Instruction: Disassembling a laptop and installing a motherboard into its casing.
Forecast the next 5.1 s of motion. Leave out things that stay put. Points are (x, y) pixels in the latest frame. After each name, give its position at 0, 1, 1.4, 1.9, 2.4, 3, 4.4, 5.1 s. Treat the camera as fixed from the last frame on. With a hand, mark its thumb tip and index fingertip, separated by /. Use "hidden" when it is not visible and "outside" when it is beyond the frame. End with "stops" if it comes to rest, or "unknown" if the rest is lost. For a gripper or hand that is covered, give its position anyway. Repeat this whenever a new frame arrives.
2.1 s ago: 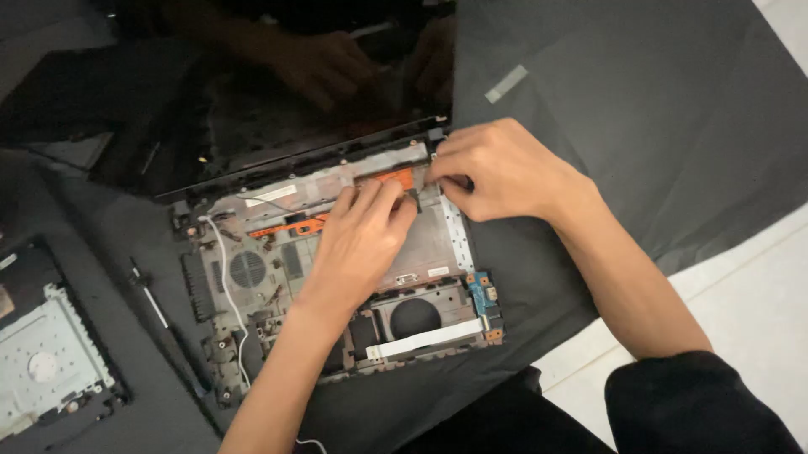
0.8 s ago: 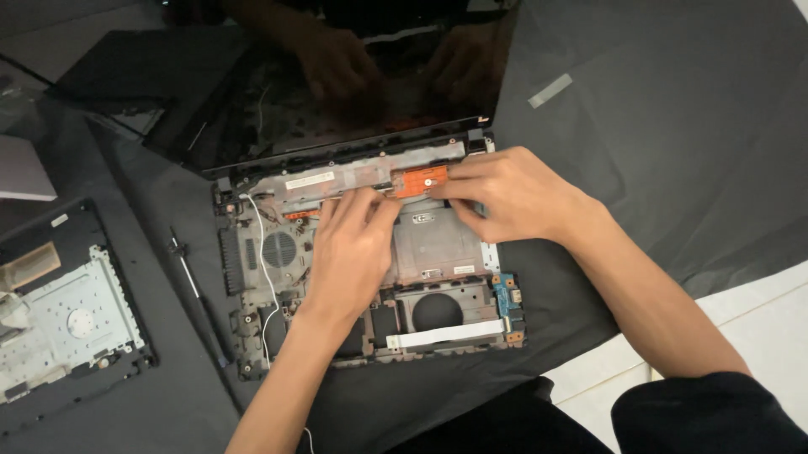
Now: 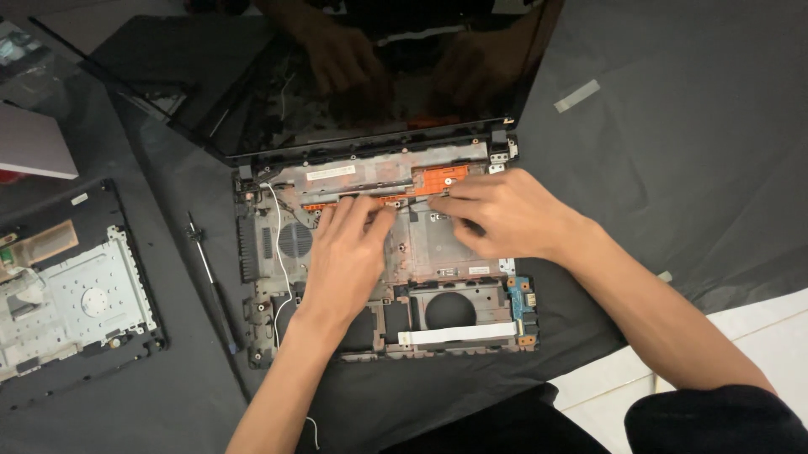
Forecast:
thin black wire: (410, 202) (393, 212) (399, 212) (395, 215) (388, 220) (385, 223) (387, 225) (386, 230)
left hand: (374, 234)/(389, 211) (364, 245)/(375, 213) (368, 242)/(387, 212) (384, 256)/(402, 226) (360, 267)/(377, 237) (384, 270)/(393, 245) (381, 289)/(389, 263) (397, 305)/(403, 282)
right hand: (461, 218)/(435, 201) (434, 227)/(408, 205) (437, 230)/(404, 206) (434, 234)/(406, 212) (439, 235)/(391, 219) (437, 248)/(412, 239) (433, 256)/(399, 245) (427, 261)/(395, 251)

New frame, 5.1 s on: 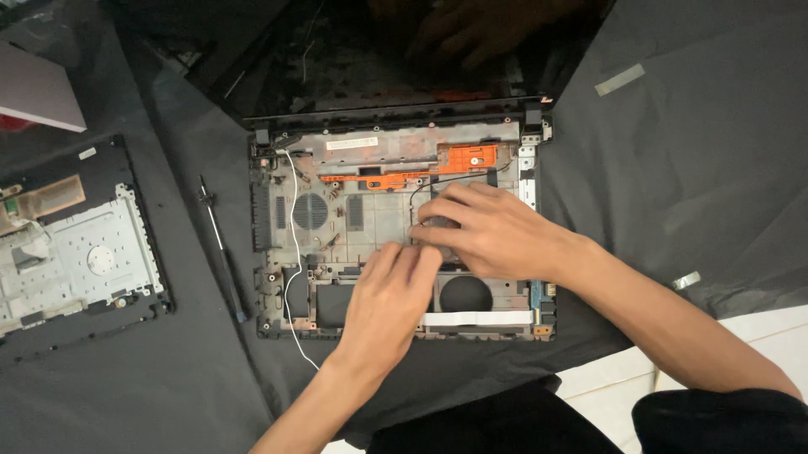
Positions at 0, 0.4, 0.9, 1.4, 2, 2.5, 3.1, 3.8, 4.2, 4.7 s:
thin black wire: (412, 208) (415, 202) (414, 204) (411, 205) (410, 205) (410, 205) (408, 204) (398, 224) stops
left hand: (416, 288)/(426, 265) (397, 284)/(413, 263) (372, 296)/(395, 267) (394, 328)/(402, 288) (405, 316)/(409, 302) (402, 305)/(416, 284) (359, 304)/(363, 293) (314, 314)/(317, 301) (307, 314)/(308, 301) (284, 307)/(280, 291)
right hand: (452, 244)/(420, 231) (460, 246)/(419, 240) (455, 249)/(417, 244) (459, 245)/(416, 243) (452, 256)/(416, 241) (453, 250)/(418, 238) (456, 245)/(420, 237) (447, 321)/(406, 310) (448, 322)/(412, 314) (451, 323)/(415, 310)

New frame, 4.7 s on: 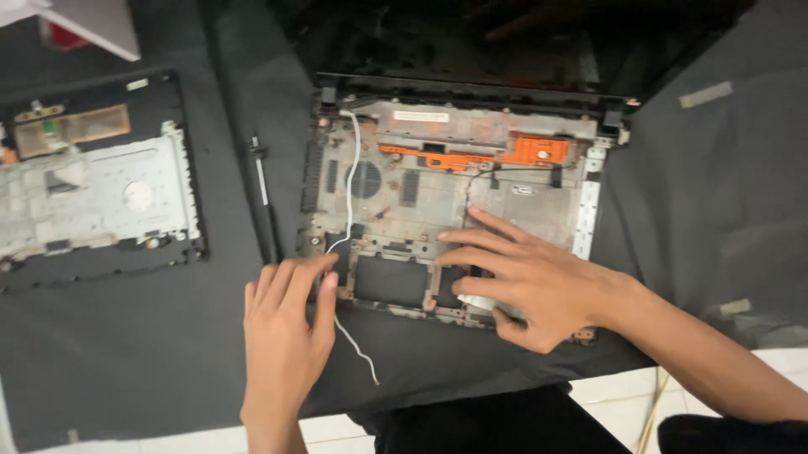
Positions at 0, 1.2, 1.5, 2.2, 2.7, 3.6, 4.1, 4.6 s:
thin white wire: (348, 227) (329, 213) (319, 214) (326, 194) (329, 194) (328, 184) (336, 191) (333, 199)
left hand: (330, 279)/(328, 262) (324, 147)/(321, 136) (334, 122)/(339, 114) (324, 109)/(337, 94) (337, 114)/(344, 106) (345, 97)/(338, 101) (351, 101)/(338, 105) (350, 125)/(344, 123)
right hand: (503, 315)/(467, 296) (402, 155)/(385, 130) (396, 153)/(375, 120) (394, 137)/(368, 101) (393, 140)/(362, 105) (394, 142)/(363, 104) (397, 151)/(369, 120) (399, 147)/(379, 119)

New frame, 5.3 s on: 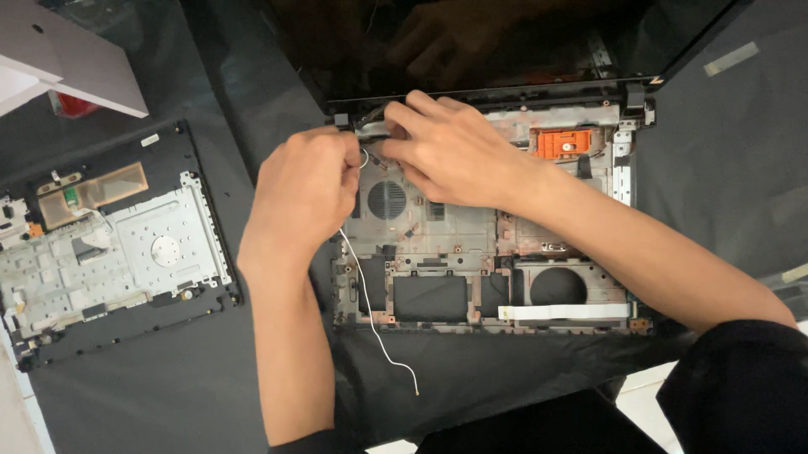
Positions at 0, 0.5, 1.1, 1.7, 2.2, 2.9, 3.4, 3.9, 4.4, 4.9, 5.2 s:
thin white wire: (348, 242) (354, 244) (348, 237) (348, 240) (351, 244) (353, 251) (358, 261) (388, 245) (389, 238) (421, 242) (416, 237)
left hand: (348, 166)/(348, 164) (342, 165)/(356, 150) (346, 152)/(355, 148) (343, 162)/(354, 156) (356, 160)/(362, 159) (360, 176)/(370, 170) (379, 177)/(383, 175) (316, 187)/(325, 175) (348, 185)/(374, 163) (357, 193)/(379, 176) (359, 192)/(382, 175)
right hand: (408, 171)/(387, 151) (412, 170)/(374, 154) (411, 169)/(380, 155) (410, 173)/(378, 158) (407, 167)/(394, 155) (410, 167)/(401, 161) (416, 164)/(409, 160) (423, 185)/(406, 172) (423, 200)/(414, 195) (439, 216)/(426, 206) (443, 219)/(430, 206)

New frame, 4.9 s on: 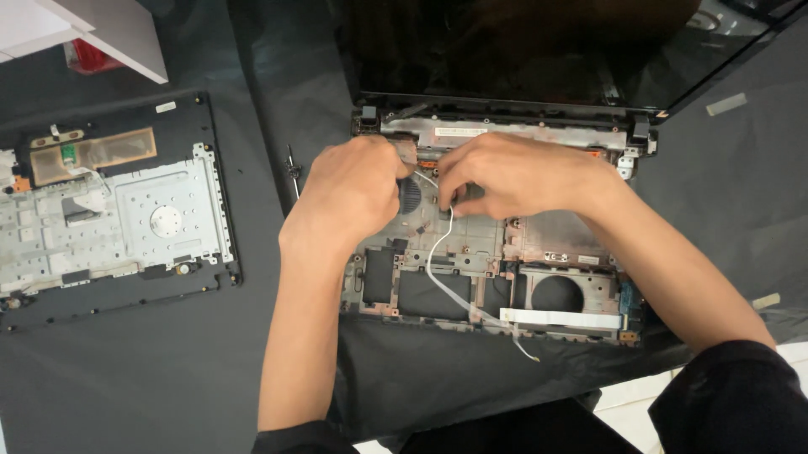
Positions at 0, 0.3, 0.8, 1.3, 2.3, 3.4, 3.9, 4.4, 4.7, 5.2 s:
thin white wire: (438, 242) (433, 237) (430, 231) (436, 240) (471, 220) (449, 158) (448, 163) (399, 185) (403, 195) (401, 211)
left hand: (379, 188)/(402, 174) (382, 187)/(405, 173) (400, 186)/(410, 179) (403, 186)/(406, 182) (395, 200)/(430, 197) (390, 184)/(409, 176) (401, 191)/(419, 181) (425, 185)/(420, 176) (426, 202)/(424, 196) (413, 213)/(419, 211)
right hand: (460, 218)/(448, 206) (465, 221)/(452, 207) (465, 220)/(453, 210) (455, 230)/(443, 224) (465, 226)/(452, 222) (463, 194)/(465, 183) (452, 192)/(455, 183) (436, 199)/(430, 190) (456, 194)/(446, 188) (453, 200)/(441, 195)

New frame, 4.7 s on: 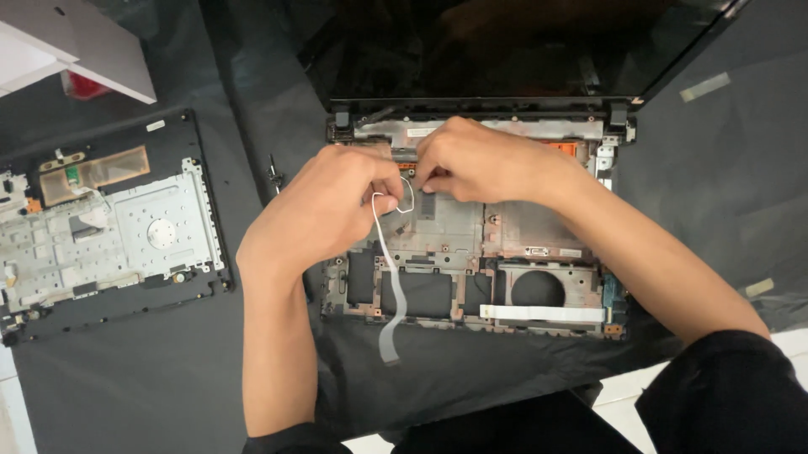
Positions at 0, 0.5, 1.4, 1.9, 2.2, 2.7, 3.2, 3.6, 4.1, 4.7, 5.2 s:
thin white wire: (376, 197) (376, 213) (381, 224) (375, 217) (367, 239) (375, 263) (373, 258) (382, 256) (367, 264) (380, 276) (367, 264)
left hand: (396, 204)/(394, 197) (385, 214)/(391, 212) (389, 219)/(389, 217) (384, 223)/(385, 218) (386, 224)/(380, 221) (371, 245)/(389, 229) (373, 245)/(391, 231) (378, 246)/(393, 238) (374, 246)/(384, 234) stops
right hand: (433, 192)/(423, 186) (429, 198)/(418, 194) (417, 204)/(418, 193) (409, 211)/(409, 183) (407, 214)/(408, 186) (406, 222)/(409, 185) stops

